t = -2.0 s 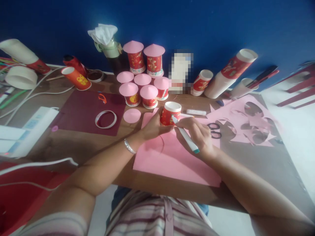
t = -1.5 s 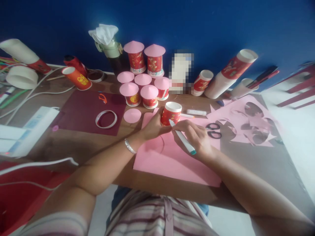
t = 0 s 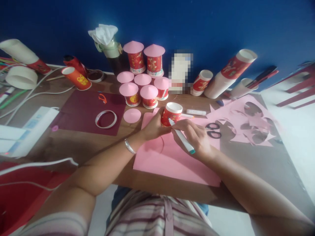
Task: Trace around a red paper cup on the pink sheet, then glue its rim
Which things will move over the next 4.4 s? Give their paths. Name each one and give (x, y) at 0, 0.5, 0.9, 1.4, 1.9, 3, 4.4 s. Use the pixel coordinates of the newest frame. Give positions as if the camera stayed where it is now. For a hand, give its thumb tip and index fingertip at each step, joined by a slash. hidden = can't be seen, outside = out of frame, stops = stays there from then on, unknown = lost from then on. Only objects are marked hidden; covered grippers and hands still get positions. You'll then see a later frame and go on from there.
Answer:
white marker with teal end: (182, 137) (182, 139) (183, 139) (181, 137) (180, 139) (185, 141) (195, 135)
left hand: (180, 129)/(173, 112) (180, 130)/(172, 112) (179, 127)/(171, 110) (178, 126)/(170, 110) (180, 126)/(171, 109) (175, 123)/(168, 109) (173, 121)/(172, 115)
right hand: (176, 130)/(172, 128) (175, 132)/(171, 130) (177, 131)/(173, 130) (178, 130)/(173, 130) (177, 130)/(172, 131) (177, 133)/(174, 130) (182, 126)/(181, 125)

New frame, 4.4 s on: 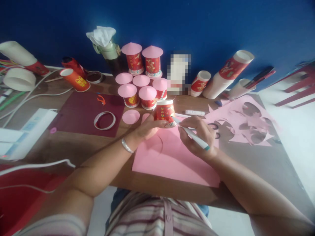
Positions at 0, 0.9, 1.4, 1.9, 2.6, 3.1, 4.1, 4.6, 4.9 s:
left hand: (172, 122)/(171, 116) (174, 126)/(171, 115) (174, 126)/(171, 114) (173, 125)/(171, 115) (174, 127)/(172, 113) (174, 126)/(170, 115) (173, 125)/(169, 116) (175, 129)/(172, 111) (174, 126)/(170, 115)

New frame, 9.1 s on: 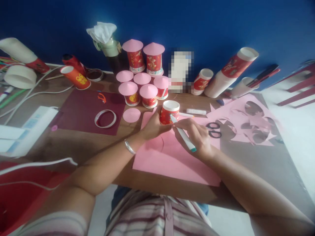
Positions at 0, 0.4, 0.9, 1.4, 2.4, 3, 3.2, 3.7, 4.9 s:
left hand: (178, 127)/(171, 110) (178, 124)/(169, 109) (175, 121)/(167, 109) (177, 124)/(169, 109) (180, 127)/(169, 109) (176, 122)/(167, 108) (177, 123)/(168, 108) (180, 126)/(170, 108) (173, 123)/(167, 108)

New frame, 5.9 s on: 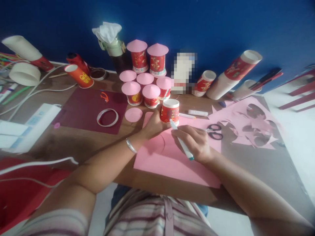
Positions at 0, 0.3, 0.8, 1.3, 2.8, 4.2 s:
white marker with teal end: (182, 142) (199, 120) (191, 122) (191, 120) (195, 117) (181, 132)
left hand: (177, 123)/(170, 108) (176, 119)/(175, 112) (179, 121)/(175, 115) (168, 111)/(172, 102) (178, 120)/(173, 108) (180, 126)/(169, 110)
right hand: (178, 135)/(171, 133) (184, 122)/(184, 114) (175, 127)/(178, 118) (181, 122)/(178, 118) (186, 117)/(184, 113) (178, 127)/(172, 124)

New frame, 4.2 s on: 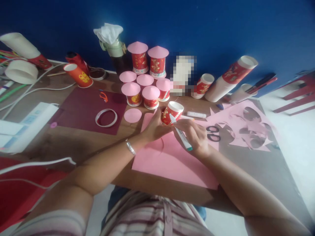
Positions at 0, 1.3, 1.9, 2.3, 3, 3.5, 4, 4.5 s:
white marker with teal end: (181, 133) (183, 133) (187, 132) (189, 131) (190, 130) (187, 134) (187, 136) (175, 136)
left hand: (180, 128)/(169, 112) (178, 126)/(168, 110) (177, 123)/(170, 109) (177, 122)/(171, 109) stops
right hand: (177, 129)/(172, 125) (178, 128)/(173, 123) (182, 126)/(177, 121) (183, 125)/(180, 121) (184, 125)/(181, 120) (182, 127)/(178, 125) (181, 129)/(177, 128) (173, 129)/(166, 128)

